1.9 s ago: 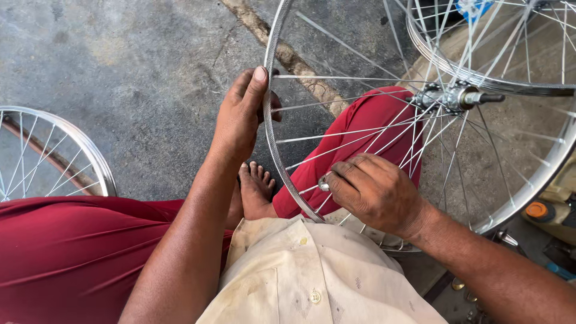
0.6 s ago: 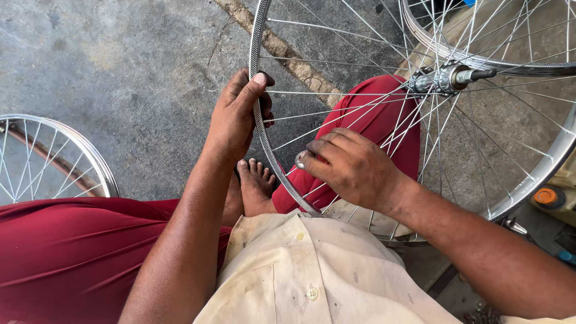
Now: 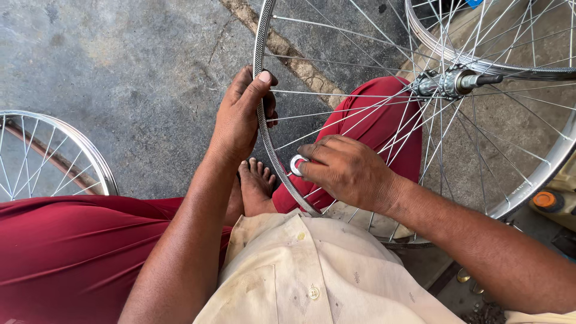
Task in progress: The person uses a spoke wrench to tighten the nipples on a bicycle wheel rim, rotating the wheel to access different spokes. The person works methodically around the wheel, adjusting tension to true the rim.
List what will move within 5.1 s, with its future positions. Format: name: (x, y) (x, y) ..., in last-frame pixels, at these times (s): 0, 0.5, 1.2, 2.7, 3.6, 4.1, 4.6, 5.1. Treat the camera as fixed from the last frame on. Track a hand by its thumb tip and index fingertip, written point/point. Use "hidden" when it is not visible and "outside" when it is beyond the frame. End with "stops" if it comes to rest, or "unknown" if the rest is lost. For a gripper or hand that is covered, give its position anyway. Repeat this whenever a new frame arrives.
round metal spoke wrench: (300, 166) (299, 171) (300, 174) (304, 174) (327, 162) (305, 154) (303, 156) (293, 159)
left hand: (265, 75)/(272, 82) (266, 76)/(271, 83) (269, 74)/(274, 81) (272, 82)/(275, 90) (268, 94)/(268, 97) (271, 104)/(273, 105) stops
right hand: (309, 178)/(304, 168) (304, 186)/(292, 157) (301, 181)/(295, 163) (300, 186)/(298, 167) (330, 183)/(334, 170) (314, 162)/(307, 153) (311, 161)/(303, 148) (298, 163)/(297, 152)

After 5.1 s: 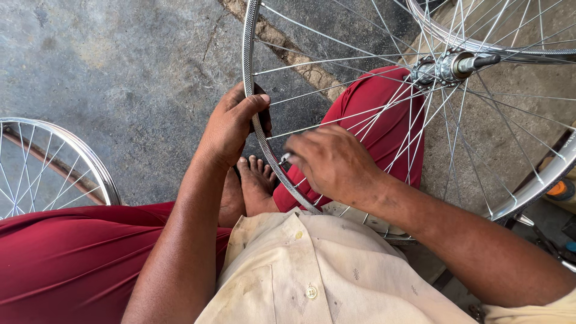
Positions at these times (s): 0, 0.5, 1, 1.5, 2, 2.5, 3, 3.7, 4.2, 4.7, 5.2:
silver spoked bicycle wheel: (438, 69) (440, 67) (431, 70) (434, 65) (436, 65) (438, 67) (440, 64) (450, 54) (458, 56) (454, 53) (463, 67)
round metal spoke wrench: (287, 158) (312, 176) (287, 163) (283, 149) (288, 146) (287, 149) (283, 149) (290, 148) (296, 149) (293, 146) hidden
left hand: (264, 98)/(265, 99) (263, 81)/(264, 82) (243, 71)/(260, 95) (260, 98)/(264, 117) (263, 99)/(265, 117) (265, 102)/(268, 118) (264, 104)/(266, 115) (267, 103)/(273, 104) (273, 111)/(276, 101) (271, 106)/(274, 115) (291, 115)/(280, 130)
right hand: (293, 162)/(292, 151) (318, 192)/(310, 174) (294, 170)/(291, 154) (291, 160)/(284, 148) (295, 161)/(291, 148) (297, 163)/(293, 153) (294, 159)/(283, 138) (300, 166)/(289, 138) (298, 156)/(303, 140) (296, 148)/(289, 134) (304, 155)/(315, 132)

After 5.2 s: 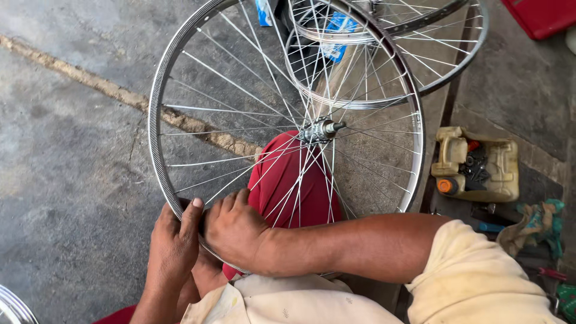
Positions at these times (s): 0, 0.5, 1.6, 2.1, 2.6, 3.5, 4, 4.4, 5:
silver spoked bicycle wheel: (315, 133) (311, 137) (304, 136) (302, 142) (306, 135) (298, 148) (167, 227) outside outside
round metal spoke wrench: hidden hidden (204, 230) (212, 238) (214, 230) (228, 231) (155, 252) (132, 291) outside
left hand: (196, 200)/(194, 214) (187, 209)/(184, 211) (192, 201)/(193, 203) (190, 208)/(190, 209) (189, 201)/(195, 207) (182, 200)/(202, 197) (61, 217)/(129, 172) outside/(18, 292) outside/(41, 297)
right hand: (217, 230)/(222, 208) (231, 239)/(233, 234) (213, 234)/(210, 220) (220, 242)/(222, 226) (208, 226)/(229, 223) (242, 233)/(244, 222) (162, 251)/(138, 237) (117, 322)/(97, 300) outside

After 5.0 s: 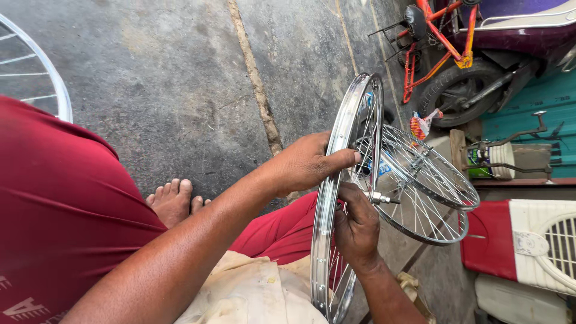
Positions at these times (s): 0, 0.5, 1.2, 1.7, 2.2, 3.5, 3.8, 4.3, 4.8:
silver spoked bicycle wheel: (356, 196) (346, 196) (405, 233) (400, 206) (399, 202) stops
round metal spoke wrench: (340, 205) (266, 204) (298, 223) (317, 206) (305, 204) (305, 203) (321, 195) (312, 199) (303, 204)
left hand: (356, 157)/(348, 156) (282, 139)/(267, 156) (340, 169)/(327, 168) (337, 152)/(324, 152) stops
right hand: (333, 204)/(333, 187) (266, 212)/(267, 197) (296, 217)/(302, 222) (315, 219)/(325, 202) (307, 204)/(312, 204) (303, 198)/(308, 203) (318, 199)/(326, 194) (315, 209)/(318, 199) (301, 193)/(305, 206)

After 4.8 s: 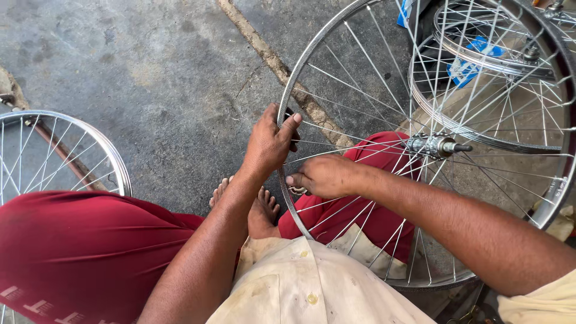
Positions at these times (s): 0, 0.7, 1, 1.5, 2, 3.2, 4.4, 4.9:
silver spoked bicycle wheel: (429, 146) (431, 141) (430, 144) (432, 144) (435, 146) (439, 144) (439, 140) (440, 139)
round metal spoke wrench: (298, 188) (296, 189) (295, 190) (300, 184) (302, 189) (303, 186) (302, 185) (308, 179)
right hand: (287, 180)/(306, 188) (304, 189)/(299, 180) (297, 196)/(306, 187) (298, 195)/(306, 178) (305, 196)/(313, 185) (295, 179)/(308, 179) (310, 189)/(305, 171) (300, 188)/(306, 171)

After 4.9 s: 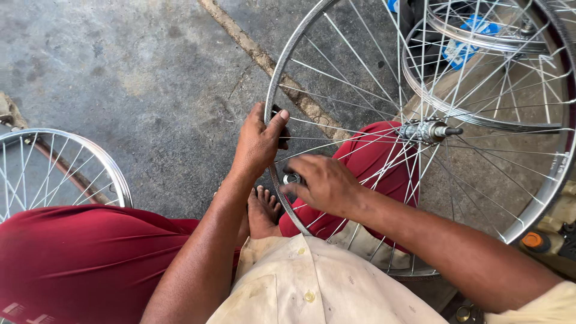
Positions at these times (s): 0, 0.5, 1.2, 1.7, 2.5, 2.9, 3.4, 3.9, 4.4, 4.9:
silver spoked bicycle wheel: (421, 131) (421, 133) (417, 134) (414, 134) (401, 139) (409, 139) (399, 138) (393, 141) (390, 144) (402, 135)
round metal spoke wrench: (292, 180) (291, 185) (291, 183) (290, 181) (282, 186) (284, 188) (298, 215) (293, 192) (286, 195) (310, 182)
left hand: (285, 110)/(278, 116) (286, 112)/(278, 117) (285, 114)/(277, 114) (282, 113)/(274, 118) (276, 116)/(270, 120) (280, 117)/(274, 120) (275, 111)/(269, 110) (262, 107)/(272, 120) (274, 125)/(268, 122) (278, 157)/(274, 148)
right hand: (285, 190)/(290, 173) (292, 180)/(292, 168) (284, 181)/(294, 177) (286, 190)/(286, 174) (287, 191)/(278, 176) (288, 198)/(287, 183) (302, 227)/(301, 212) (296, 202)/(293, 190) (291, 202)/(290, 190) (314, 186)/(317, 177)

